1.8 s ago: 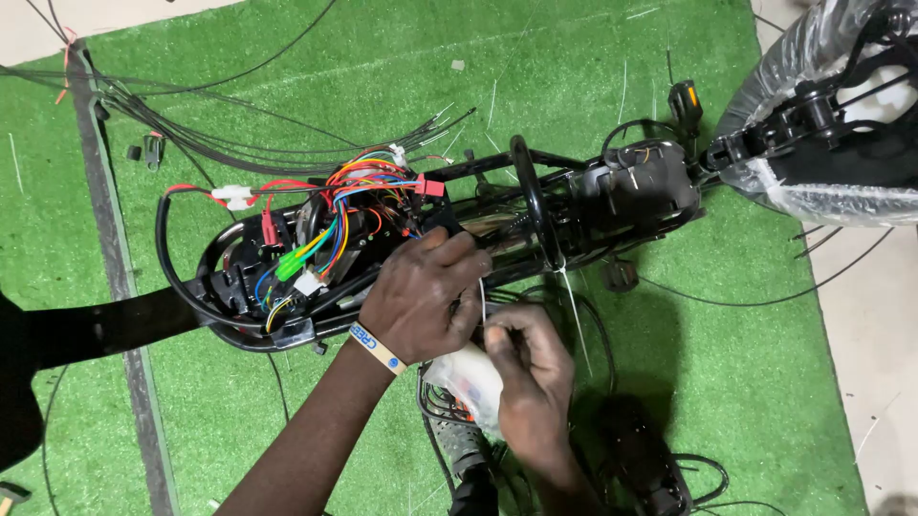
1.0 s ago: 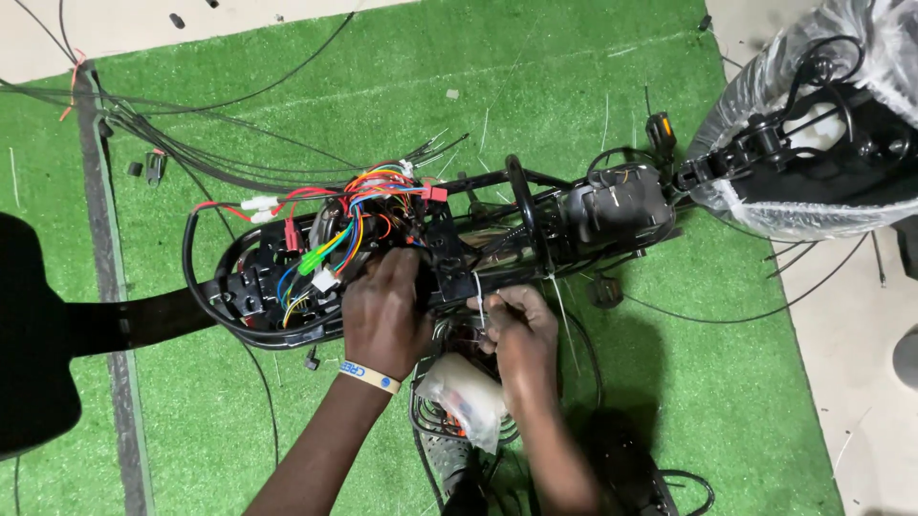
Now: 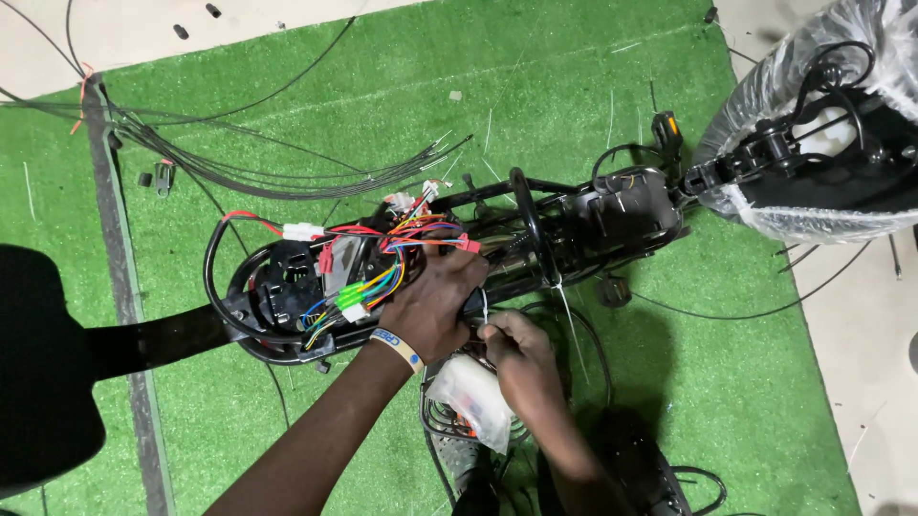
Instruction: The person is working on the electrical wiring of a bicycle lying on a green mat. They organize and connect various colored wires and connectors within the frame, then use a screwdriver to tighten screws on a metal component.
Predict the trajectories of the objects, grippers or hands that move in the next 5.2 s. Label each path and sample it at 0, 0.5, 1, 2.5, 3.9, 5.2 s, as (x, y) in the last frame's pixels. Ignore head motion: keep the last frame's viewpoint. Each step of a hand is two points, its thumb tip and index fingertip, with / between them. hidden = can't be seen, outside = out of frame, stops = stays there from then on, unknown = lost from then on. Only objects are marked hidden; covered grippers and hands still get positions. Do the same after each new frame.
left hand: (449, 323)/(485, 282) (461, 322)/(485, 289) (453, 327)/(493, 279) (464, 327)/(475, 297) (483, 321)/(494, 285) (460, 315)/(488, 277)
right hand: (488, 332)/(480, 334) (493, 326)/(479, 328) (497, 310)/(476, 329) (539, 322)/(516, 350) (485, 323)/(476, 332) (497, 343)/(475, 350)

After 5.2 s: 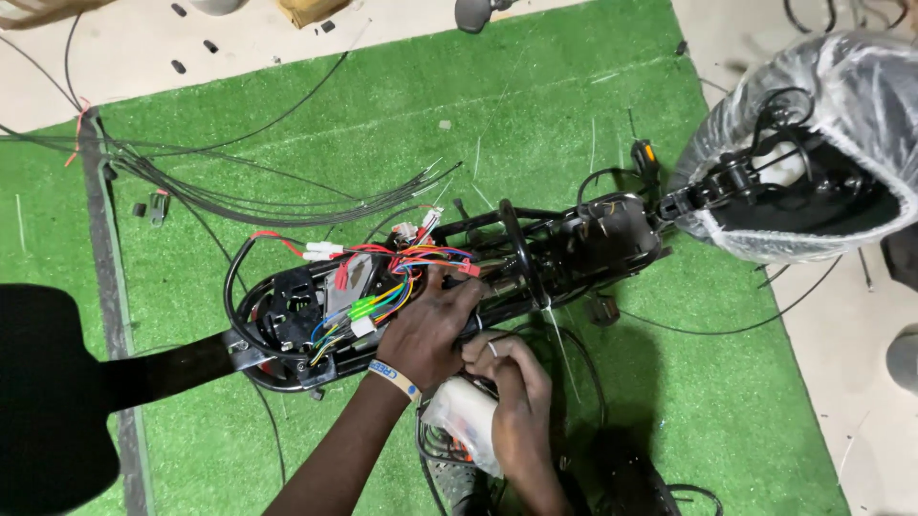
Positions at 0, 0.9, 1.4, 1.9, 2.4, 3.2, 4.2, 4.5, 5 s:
white zip tie: (488, 341) (503, 368) stops
bundle of colored wires with connectors: (410, 268) (378, 246) (383, 246) (383, 246) (418, 276) (343, 296) (402, 252) (405, 247) (399, 252)
thick black cable with white connectors: (229, 284) (229, 284) (229, 284) (229, 284) (229, 284) (193, 283) (184, 250) stops
left hand: (460, 337)/(486, 300) (433, 299)/(396, 263) (365, 327)/(312, 296) (335, 355)/(310, 312) (404, 374)/(378, 337) (229, 301)/(222, 282) (370, 259)/(365, 251) (379, 247)/(353, 226) (399, 259)/(393, 284)
right hand: (497, 363)/(477, 370) (555, 287)/(525, 306) (553, 296)/(531, 297) (473, 321)/(482, 275) (479, 301)/(452, 265) (359, 274)/(341, 216) (441, 239)/(442, 222) (429, 234)/(433, 218) (444, 250)/(450, 219)

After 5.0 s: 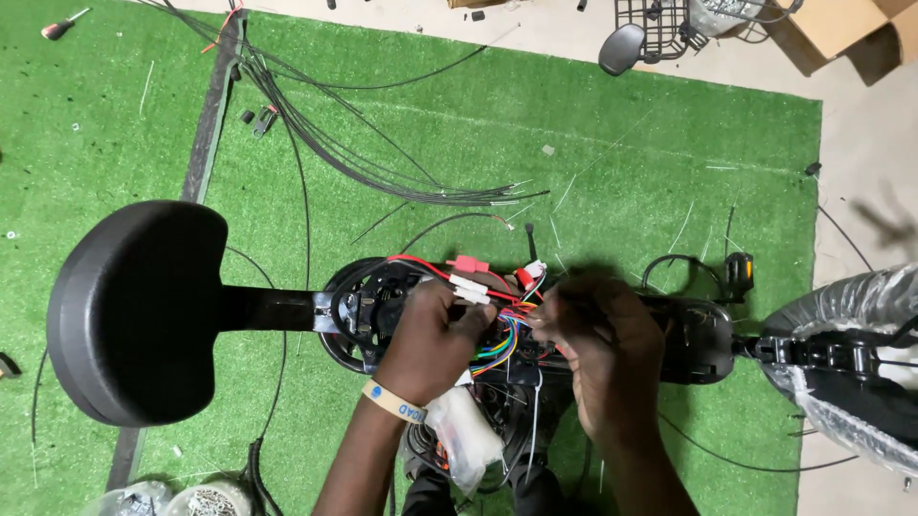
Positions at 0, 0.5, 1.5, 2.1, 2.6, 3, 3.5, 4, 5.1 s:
bundle of colored wires with connectors: (512, 317) (510, 327) (517, 331) (513, 328) (514, 329) (514, 332) (516, 322) (500, 325) (473, 348)
thick black cable with white connectors: (353, 278) (353, 278) (353, 278) (353, 278) (353, 278) (353, 278) (378, 252) (367, 347) (378, 278)
left hand: (496, 307)/(482, 330) (502, 329)/(485, 338) (496, 318)/(466, 334) (505, 311)/(504, 300) (492, 311)/(497, 297) (440, 319)/(442, 306) (384, 311)/(368, 266) (363, 367)/(372, 347) (406, 342)/(374, 304)
right hand: (544, 322)/(562, 297) (516, 330)/(525, 321) (507, 323)/(503, 318) (532, 308)/(547, 299) (508, 307)/(507, 298) (540, 318)/(534, 318) (540, 299)/(530, 300) (562, 363)/(585, 336) (457, 299)/(461, 285)

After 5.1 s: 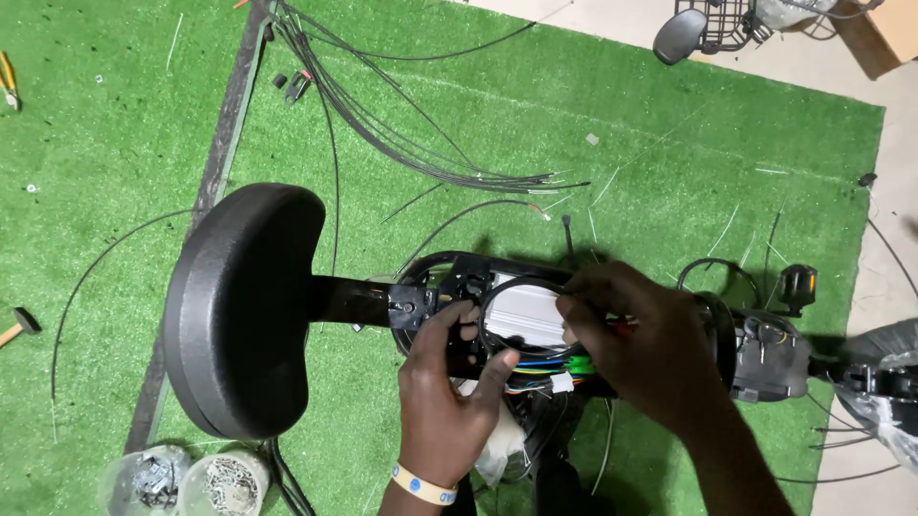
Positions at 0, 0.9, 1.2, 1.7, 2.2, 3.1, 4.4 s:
bundle of colored wires with connectors: (581, 363) (580, 387) (588, 387) (614, 368) (608, 375) (524, 382) (574, 354)
thick black cable with white connectors: (509, 285) (526, 292) (541, 281) (552, 269) (544, 287) hidden hidden
left hand: (511, 351)/(470, 305) (465, 311)/(468, 309) (482, 294)/(492, 293) (535, 318)/(489, 312) (519, 317)/(492, 285) (510, 329)/(477, 310) (478, 343)/(491, 341)
right hand: (566, 307)/(568, 292) (547, 374)/(574, 300) (560, 388)/(571, 298) (609, 291)/(583, 272) (623, 321)/(568, 293) (548, 345)/(516, 287) (532, 397)/(539, 330)

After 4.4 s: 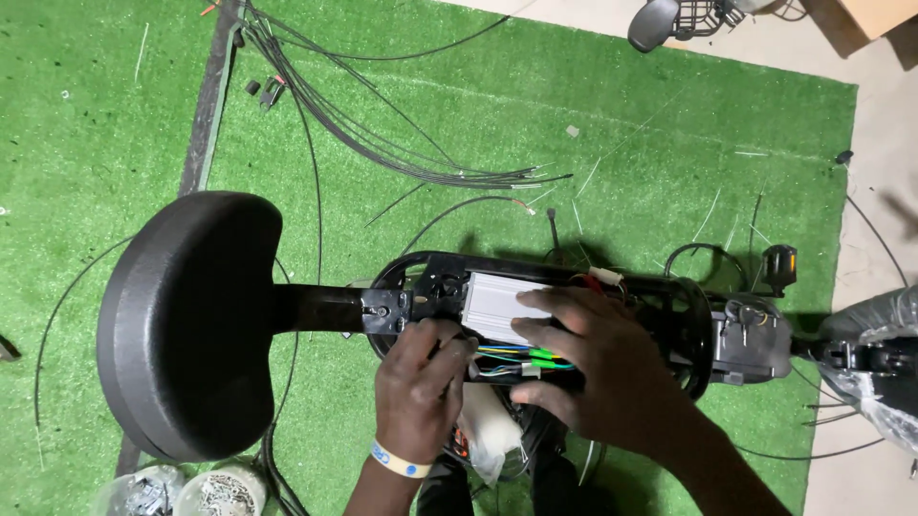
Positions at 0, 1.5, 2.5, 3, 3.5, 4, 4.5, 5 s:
bundle of colored wires with connectors: (552, 353) (583, 318) (579, 332) (582, 330) (577, 338) (574, 327) (578, 342) (579, 355)
silver controller box: (508, 308) (570, 295) stops
left hand: (455, 347)/(468, 344) (493, 374)/(497, 353) (568, 369)/(592, 311) (576, 341)/(591, 312) (585, 326)/(587, 307) (589, 331)/(579, 298) (562, 313)/(565, 306) (574, 334)/(646, 313)
right hand: (513, 399)/(516, 331) (583, 378)/(586, 351) (590, 364)/(574, 350) (567, 354)/(559, 349) (589, 351)/(573, 327) (586, 403)/(547, 348) (619, 344)/(597, 326) (592, 355)/(582, 336)

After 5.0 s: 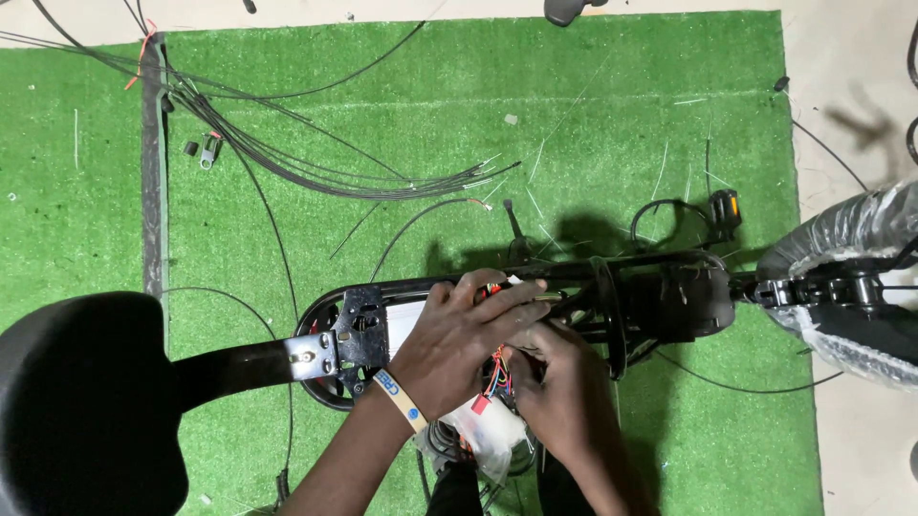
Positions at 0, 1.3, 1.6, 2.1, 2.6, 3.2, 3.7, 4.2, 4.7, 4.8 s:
bundle of colored wires with connectors: (498, 358) (494, 341) (497, 342) (498, 338) (496, 331) (489, 339) (498, 354) (499, 350) (492, 352) (488, 349)
left hand: (489, 340)/(547, 306) (496, 308)/(497, 289) (490, 303)/(481, 313) (472, 321)/(478, 321) (472, 293)/(479, 277) (468, 321)/(476, 311) (473, 332)/(477, 314) (480, 301)/(492, 286) (472, 333)/(458, 310) (468, 330)/(447, 308)
right hand: (513, 355)/(502, 339) (501, 356)/(494, 346) (510, 319)/(511, 308) (534, 292)/(527, 256) (510, 341)/(498, 320) (487, 364)/(485, 366) (519, 321)/(517, 300) (523, 332)/(498, 300) (517, 336)/(493, 310) (515, 332)/(473, 328)

